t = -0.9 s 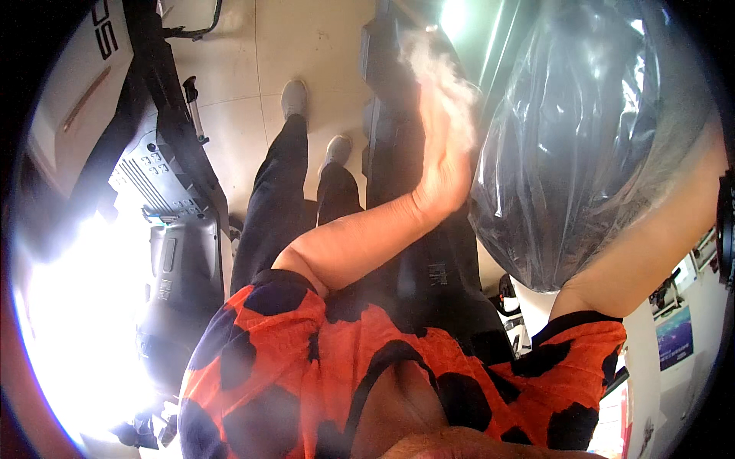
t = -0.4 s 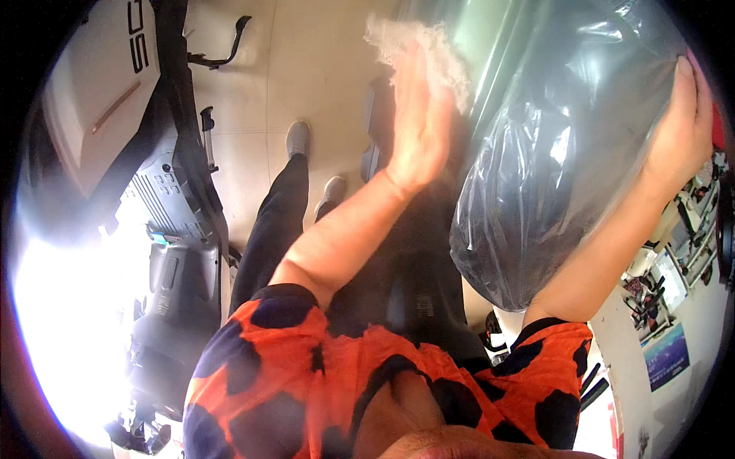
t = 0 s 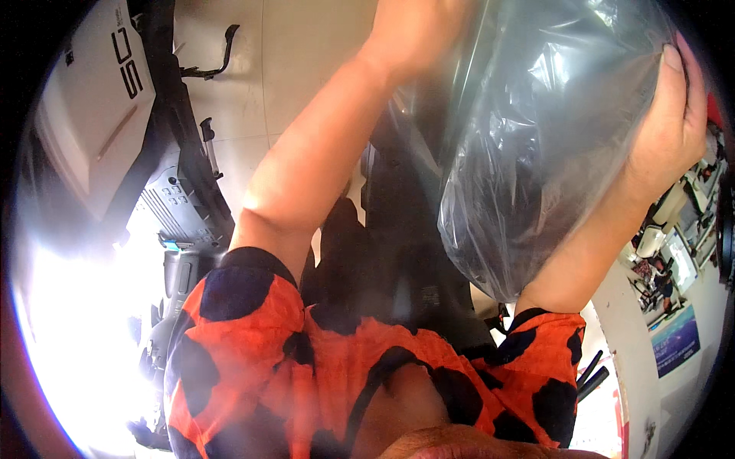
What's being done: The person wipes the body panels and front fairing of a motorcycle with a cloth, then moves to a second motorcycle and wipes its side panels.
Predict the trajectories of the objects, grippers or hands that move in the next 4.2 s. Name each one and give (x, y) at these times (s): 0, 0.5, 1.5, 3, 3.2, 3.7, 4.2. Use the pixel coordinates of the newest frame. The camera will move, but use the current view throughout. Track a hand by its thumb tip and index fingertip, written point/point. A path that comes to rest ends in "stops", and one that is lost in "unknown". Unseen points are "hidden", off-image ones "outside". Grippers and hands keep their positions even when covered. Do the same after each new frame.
left hand: outside outside (428, 32)/outside unknown

